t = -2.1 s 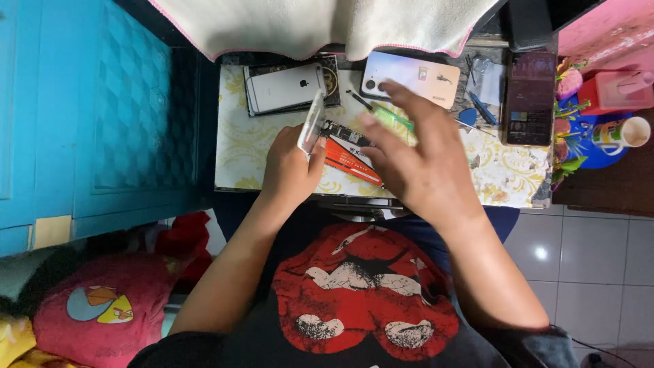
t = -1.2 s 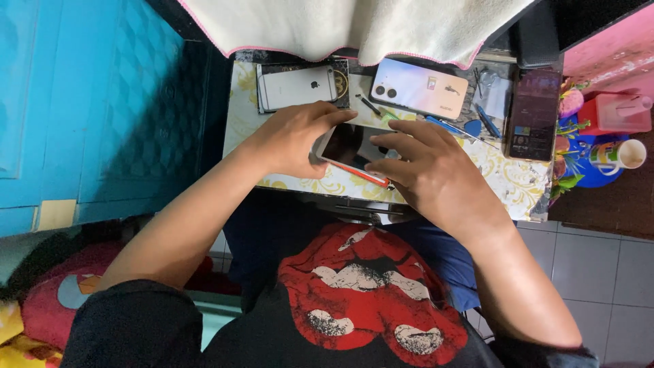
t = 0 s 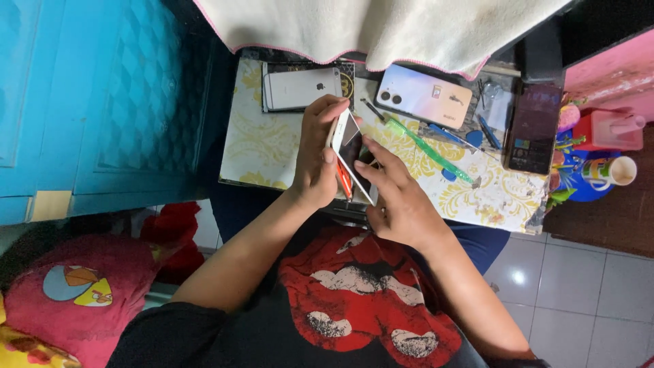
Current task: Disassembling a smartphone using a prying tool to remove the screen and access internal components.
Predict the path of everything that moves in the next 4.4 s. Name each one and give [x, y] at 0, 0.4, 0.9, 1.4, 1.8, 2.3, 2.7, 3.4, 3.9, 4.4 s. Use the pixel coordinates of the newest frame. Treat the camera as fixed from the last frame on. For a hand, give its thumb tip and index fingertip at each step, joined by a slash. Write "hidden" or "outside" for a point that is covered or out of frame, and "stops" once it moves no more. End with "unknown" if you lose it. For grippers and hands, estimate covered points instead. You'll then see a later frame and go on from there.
white iPhone with cracked screen: [353, 156] [348, 158] [360, 176] [357, 175] [360, 181] [357, 178] [355, 180] [350, 163] [372, 160] [358, 150]
left hand: [328, 154]/[346, 103] [351, 182]/[353, 118] [376, 219]/[365, 137] [370, 223]/[361, 134] [376, 226]/[381, 144] [371, 222]/[377, 139] [369, 222]/[373, 142] [355, 208]/[353, 135] [367, 157]/[365, 132] [342, 144]/[352, 139]
right hand: [374, 197]/[354, 164] [340, 212]/[352, 168] [354, 221]/[366, 194] [355, 221]/[357, 196] [356, 226]/[359, 194] [354, 212]/[360, 185] [362, 213]/[361, 184] [352, 197]/[339, 176] [357, 185]/[332, 165] [364, 169]/[377, 162]

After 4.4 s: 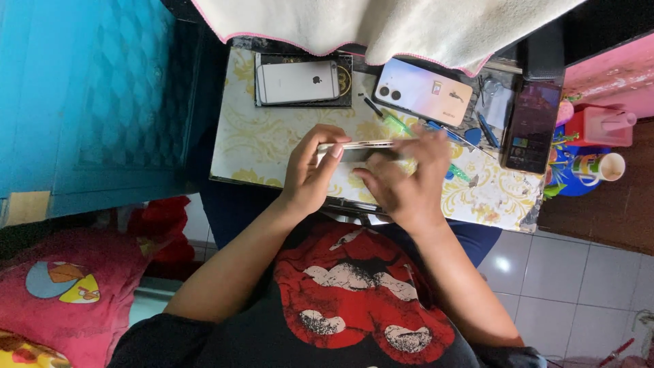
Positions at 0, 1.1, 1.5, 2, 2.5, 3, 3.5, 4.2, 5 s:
white iPhone with cracked screen: [356, 149] [354, 146] [352, 149] [357, 149] [370, 158] [354, 138] [359, 161] [374, 165] [387, 163]
left hand: [339, 144]/[349, 139] [338, 147]/[339, 145] [337, 148]/[334, 148] [336, 146]/[332, 146] [362, 155]/[373, 154] [320, 130]/[328, 122] [367, 164]/[357, 147] [366, 161]/[351, 157] [377, 158]/[384, 157]
right hand: [361, 169]/[374, 162] [372, 144]/[383, 129] [370, 146]/[376, 138] [388, 152]/[396, 142] [373, 159]/[378, 151] [374, 160]/[372, 150] [380, 168]/[375, 160] [382, 171]/[391, 154] [394, 168]/[395, 162]

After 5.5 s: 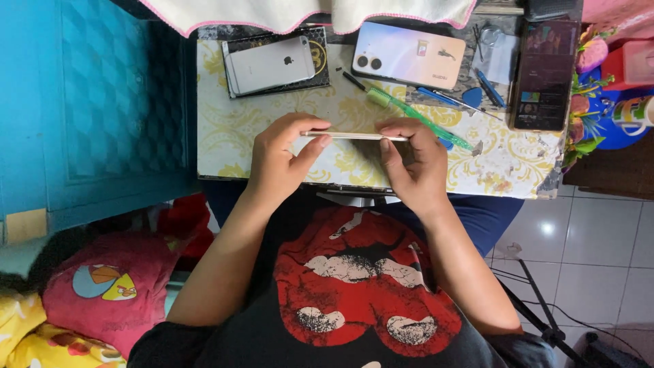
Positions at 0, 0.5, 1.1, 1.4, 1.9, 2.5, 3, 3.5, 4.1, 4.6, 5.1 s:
white iPhone with cracked screen: [355, 136] [333, 138] [337, 145] [357, 159] [375, 152] [392, 161] [389, 142] [383, 147] [382, 144] [385, 142] [386, 139]
left hand: [326, 135]/[327, 124] [326, 139]/[330, 132] [323, 147]/[324, 133] [364, 161]/[366, 146] [365, 158]/[371, 136] [392, 160]/[395, 146] [365, 145]/[375, 132] [370, 148]/[380, 142] [374, 148]/[381, 139] [372, 139]/[381, 139] [375, 138]/[379, 134]
right hand: [384, 138]/[384, 133] [344, 135]/[348, 140] [362, 144]/[363, 138] [375, 160]/[371, 151] [404, 152]/[400, 148] [402, 159]/[396, 151] [430, 143]/[423, 139] [389, 148]/[394, 139] [385, 145]/[389, 139] [386, 142]/[389, 138] [392, 141]/[391, 135]

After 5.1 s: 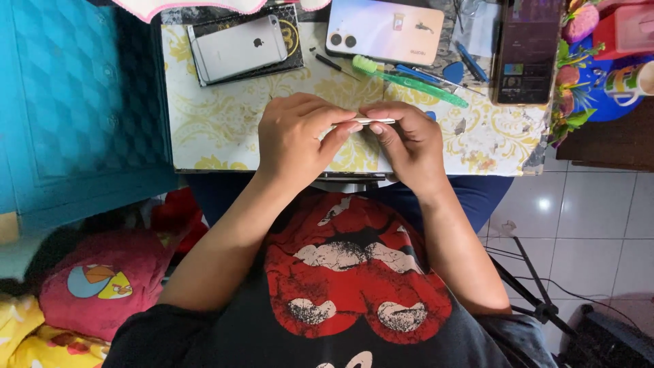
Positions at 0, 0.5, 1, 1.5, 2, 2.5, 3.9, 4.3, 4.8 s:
white iPhone with cracked screen: [363, 121] [327, 125] [330, 121] [353, 122] [355, 121] [348, 134] [308, 144] [309, 144] [302, 159]
blue triangular prying pick: [430, 116] [430, 116] [430, 116] hidden hidden hidden [337, 130] [314, 135] hidden
left hand: [351, 120]/[354, 115] [316, 124]/[323, 111] [311, 121]/[319, 112] [331, 119]/[338, 119] [339, 119]/[347, 116] [335, 146]/[351, 136] [321, 101]/[346, 95] [321, 97]/[347, 93] [330, 104]/[348, 99]
right hand: [370, 123]/[368, 116] [342, 121]/[344, 114] [345, 122]/[347, 111] [368, 123]/[370, 115] [376, 123]/[371, 113] [345, 133]/[331, 126] [346, 127]/[336, 124] [324, 131]/[317, 137] [309, 126]/[309, 141]

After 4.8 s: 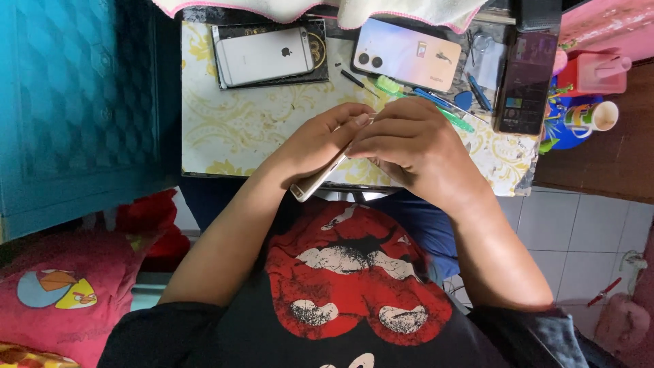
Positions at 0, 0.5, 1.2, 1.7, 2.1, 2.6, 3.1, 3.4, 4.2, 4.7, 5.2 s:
white iPhone with cracked screen: [328, 169] [311, 181] [327, 157] [321, 134] [316, 150] [340, 147] [354, 125] [341, 158] [328, 168] stops
clear suction cup with ring: [482, 43] [482, 43] [482, 43] [438, 69] [398, 93] [341, 127] [356, 131] [345, 133] [336, 141] stops
left hand: [364, 119]/[376, 114] [360, 117]/[381, 113] [353, 131]/[365, 106] [301, 92]/[319, 64] [285, 118]/[315, 76] [320, 116]/[346, 80] [337, 138]/[358, 89] [328, 126]/[352, 84] [330, 163]/[343, 98] [328, 147]/[338, 102] [335, 148]/[348, 102]
right hand: [357, 140]/[354, 154] [329, 166]/[328, 174] [412, 125]/[408, 123] [508, 57]/[508, 45] [498, 45]/[505, 47] [358, 129]/[354, 126] [356, 135]/[363, 128] [346, 150]/[359, 145] [349, 154]/[354, 150] [346, 157]/[348, 143] [348, 156]/[352, 151]

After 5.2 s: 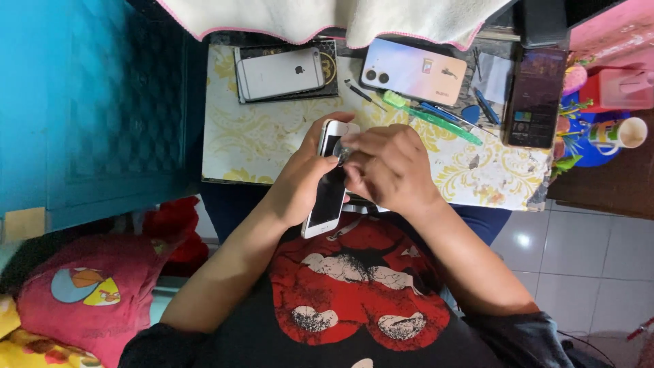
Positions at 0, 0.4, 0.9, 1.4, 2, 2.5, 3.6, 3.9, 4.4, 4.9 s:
white iPhone with cracked screen: [329, 180] [344, 145] [340, 149] [347, 155] [337, 147] [338, 148] [337, 158] [339, 161] [336, 165] [338, 169]
blue triangular prying pick: [409, 147] [409, 147] [409, 147] [409, 147] [411, 151] [413, 153] [356, 149] [359, 150] stops
clear suction cup with ring: [341, 152] [347, 151] [354, 150] [357, 160] [348, 161] [346, 168] [345, 176] [346, 178] [347, 182] [346, 186]
left hand: [336, 158]/[350, 116] [348, 157]/[358, 114] [342, 156]/[360, 115] [352, 159]/[371, 129] [357, 150]/[359, 124] [358, 159]/[340, 105] [358, 166]/[327, 101] [361, 170]/[336, 106] [359, 176]/[336, 104] [360, 180]/[338, 109]
right hand: [347, 165]/[352, 161] [341, 161]/[344, 156] [361, 163]/[360, 161] [359, 175]/[363, 169] [387, 162]/[400, 156] [404, 160]/[412, 145] [362, 140]/[357, 148] [373, 134]/[361, 151] [367, 147]/[358, 150] [366, 152]/[355, 144]

